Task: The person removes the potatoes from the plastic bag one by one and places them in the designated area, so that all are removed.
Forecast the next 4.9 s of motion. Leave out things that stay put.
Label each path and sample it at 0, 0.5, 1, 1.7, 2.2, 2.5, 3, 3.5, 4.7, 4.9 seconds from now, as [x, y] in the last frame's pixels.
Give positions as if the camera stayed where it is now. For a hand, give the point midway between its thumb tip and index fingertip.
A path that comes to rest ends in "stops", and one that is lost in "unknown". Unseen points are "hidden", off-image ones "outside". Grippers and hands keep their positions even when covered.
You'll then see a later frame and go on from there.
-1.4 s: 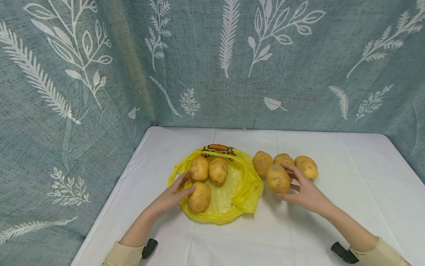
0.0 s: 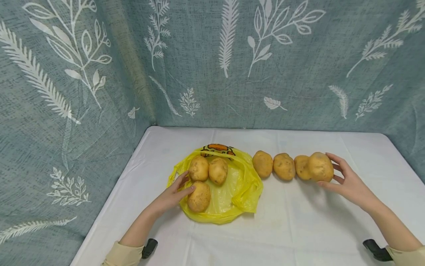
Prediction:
yellow-brown potato: [320, 168] [329, 168] [331, 170] stops
right hand: [311, 166] [319, 166] [320, 167] [317, 169] [317, 169] [318, 167] [316, 158] [298, 154] [250, 158] [244, 159]

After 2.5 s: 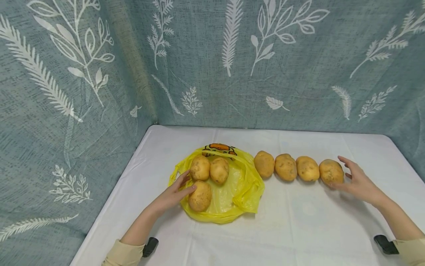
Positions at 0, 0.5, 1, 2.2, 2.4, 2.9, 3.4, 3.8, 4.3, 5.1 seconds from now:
right hand: [320, 168] [318, 159] [300, 155] [252, 158] [246, 159] [231, 162] [220, 166] [216, 167] [213, 168] [212, 168]

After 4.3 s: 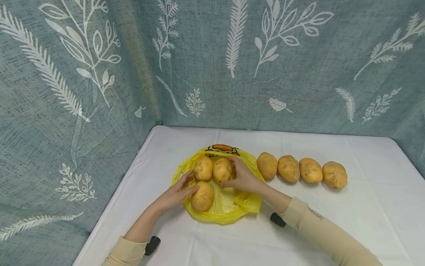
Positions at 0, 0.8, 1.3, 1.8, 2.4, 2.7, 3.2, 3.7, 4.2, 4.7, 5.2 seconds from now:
oval yellow potato: [223, 171] [223, 171] [226, 171] [231, 174] [241, 177] [249, 179] [261, 182] [271, 186] [276, 190] [276, 194] [274, 196]
right hand: [216, 168] [215, 169] [219, 170] [224, 172] [234, 175] [240, 176] [251, 180] [261, 183] [268, 187] [267, 193] [264, 195]

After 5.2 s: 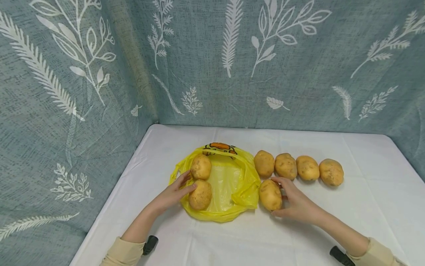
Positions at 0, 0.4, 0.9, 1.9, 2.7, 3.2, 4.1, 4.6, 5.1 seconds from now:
oval yellow potato: [270, 195] [271, 195] [270, 196] [265, 193] [270, 192] [273, 191] [278, 191] stops
right hand: [261, 194] [261, 193] [259, 194] [254, 191] [257, 189] [259, 187] [249, 175] [231, 174] [210, 180]

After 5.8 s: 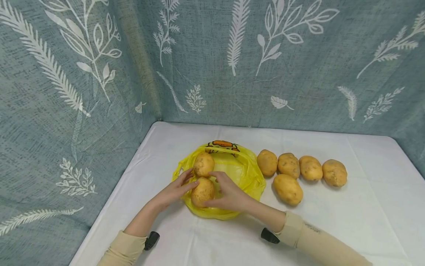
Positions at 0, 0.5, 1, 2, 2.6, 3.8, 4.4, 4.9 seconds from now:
round yellow potato: [203, 193] [203, 193] [203, 193] [210, 191] [219, 188] [247, 185] [273, 185] [296, 184]
right hand: [197, 185] [193, 188] [192, 190] [199, 188] [208, 186] [236, 182] [260, 182] [284, 181]

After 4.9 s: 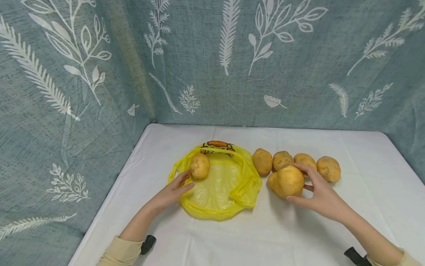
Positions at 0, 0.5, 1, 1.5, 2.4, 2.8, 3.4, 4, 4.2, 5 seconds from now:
round yellow potato: [290, 182] [307, 187] [313, 192] [312, 193] [307, 193] stops
right hand: [278, 179] [293, 184] [300, 188] [299, 191] [295, 190] [294, 185] [286, 175] [265, 168] [257, 166] [227, 161]

